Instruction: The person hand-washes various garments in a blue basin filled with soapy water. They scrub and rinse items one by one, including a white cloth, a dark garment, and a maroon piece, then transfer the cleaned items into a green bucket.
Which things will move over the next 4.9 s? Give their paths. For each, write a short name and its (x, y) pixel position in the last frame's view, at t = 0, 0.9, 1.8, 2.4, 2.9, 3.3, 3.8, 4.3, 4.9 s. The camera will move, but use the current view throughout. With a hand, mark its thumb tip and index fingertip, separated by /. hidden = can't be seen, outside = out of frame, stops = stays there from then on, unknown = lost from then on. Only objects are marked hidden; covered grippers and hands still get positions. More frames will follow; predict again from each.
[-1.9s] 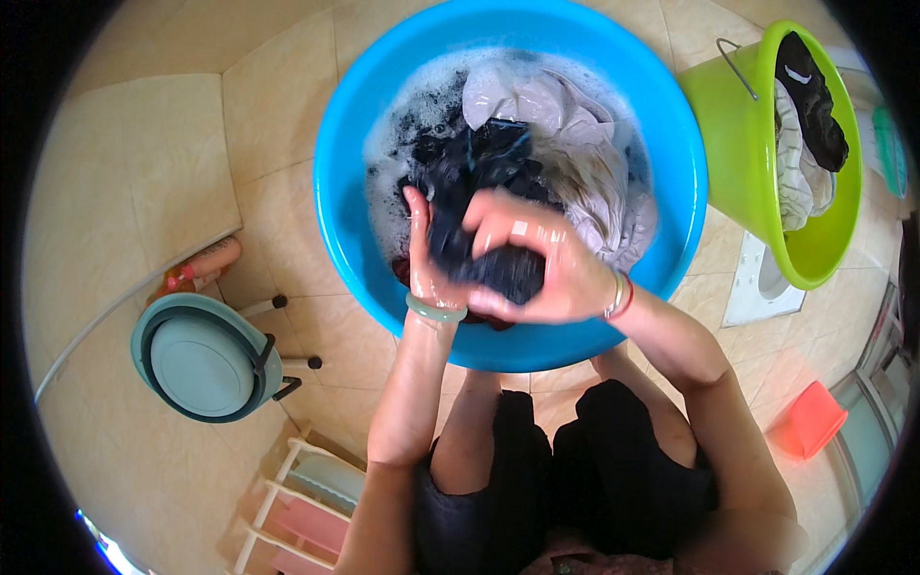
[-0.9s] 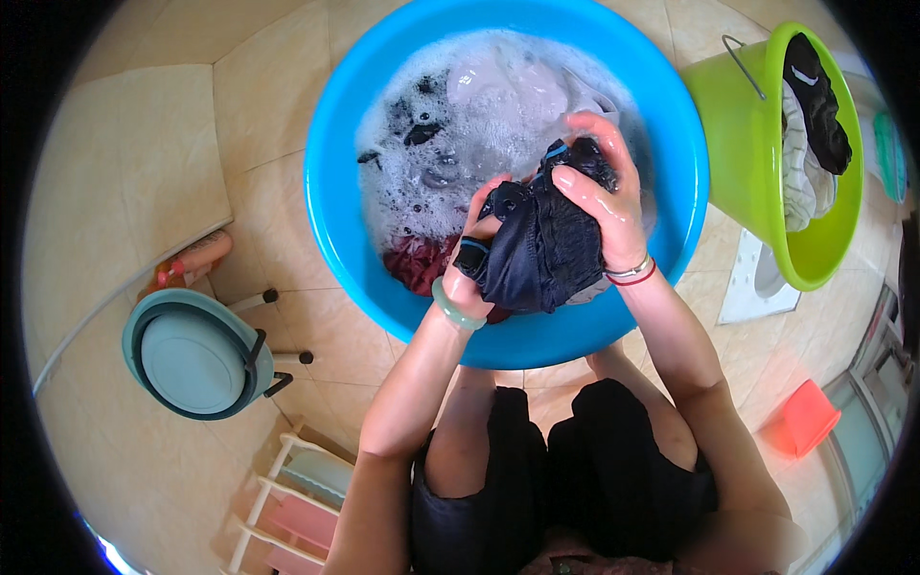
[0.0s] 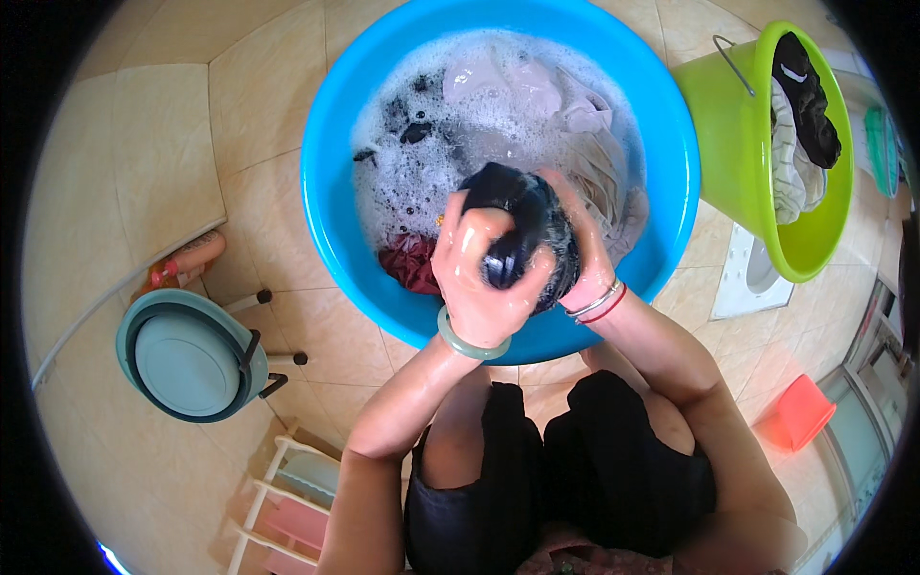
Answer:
navy garment with blue trim: (520, 233) (541, 307) (510, 218) (843, 214) (792, 176) (807, 187) stops
black garment with white collar: (408, 124) (408, 124) (408, 124) (408, 124) (408, 124) (408, 124) (420, 110) (417, 197) (480, 193)
pale lilac-white garment: (568, 129) (568, 129) (568, 129) (568, 129) (568, 129) (568, 129) (560, 186) (551, 236) (527, 234)
left hand: (535, 249)/(510, 230) (597, 390)/(599, 368) (457, 174)/(479, 161) (870, 223)/(828, 140) (765, 217)/(795, 156) (575, 166)/(585, 112) (433, 174)/(398, 125) (405, 199)/(402, 185) (447, 216)/(435, 181)
right hand: (547, 192)/(523, 172) (472, 234)/(505, 268) (574, 182)/(547, 145) (864, 226)/(866, 193) (785, 185)/(810, 159) (656, 180)/(665, 134) (544, 150)/(533, 127) (572, 185)/(581, 194) (577, 162)/(566, 169)

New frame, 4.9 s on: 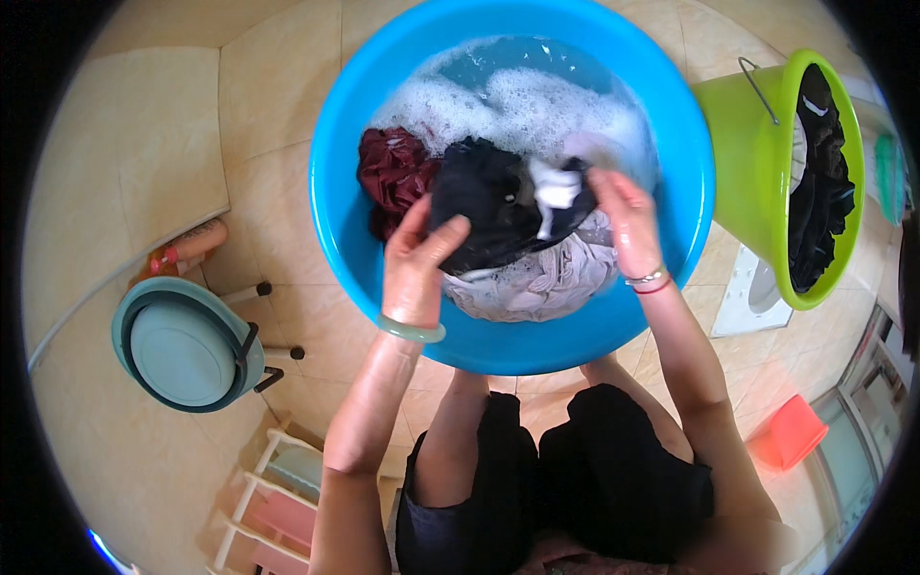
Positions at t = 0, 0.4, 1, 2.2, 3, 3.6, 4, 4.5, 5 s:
black garment with white collar: (500, 204) (494, 128) (484, 98) (486, 127) (488, 137) (543, 160) (504, 153) (514, 174) (526, 176)
left hand: (462, 224)/(450, 186) (437, 147)/(402, 113) (496, 134)/(502, 122) (453, 129)/(484, 120) (444, 168)/(470, 142) (514, 202)/(470, 148) (464, 153)/(455, 138) (493, 146)/(507, 155) (518, 174)/(534, 184)
right hand: (595, 177)/(583, 183) (608, 112)/(623, 120) (516, 114)/(529, 96) (536, 152)/(560, 124) (445, 211)/(472, 212) (602, 109)/(570, 116) (546, 176)/(543, 165) (547, 194)/(532, 178) (560, 158)/(546, 148)

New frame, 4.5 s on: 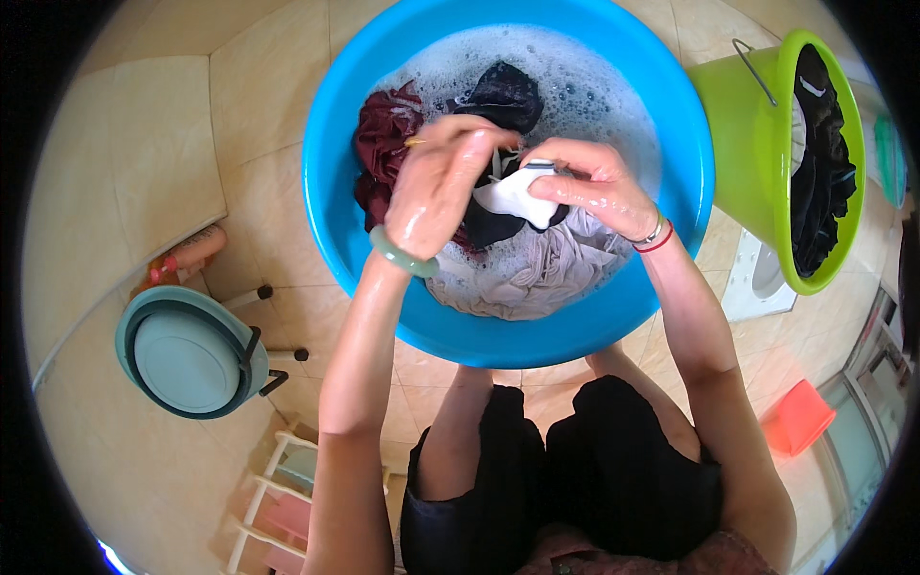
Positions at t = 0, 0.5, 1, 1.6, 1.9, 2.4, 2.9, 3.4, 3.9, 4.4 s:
black garment with white collar: (503, 165) (516, 167) (539, 163) (537, 150) (529, 156) (497, 130) (510, 141) (504, 130) (538, 178) (573, 175)
left hand: (482, 137)/(498, 146) (509, 165)/(527, 174) (561, 194)/(560, 177) (527, 93)/(517, 99) (517, 102)/(513, 114) (492, 135)/(511, 132) (484, 129)/(496, 145) (492, 136)/(508, 143) (534, 144)/(540, 137) (540, 159)/(519, 153)
right hand: (540, 184)/(524, 168) (552, 146)/(538, 137) (581, 124)/(572, 113) (556, 99)/(572, 98) (540, 116)/(542, 98) (491, 149)/(507, 161) (475, 172)/(490, 172) (485, 149)/(501, 159) (546, 153)/(555, 150) (622, 106)/(602, 108)

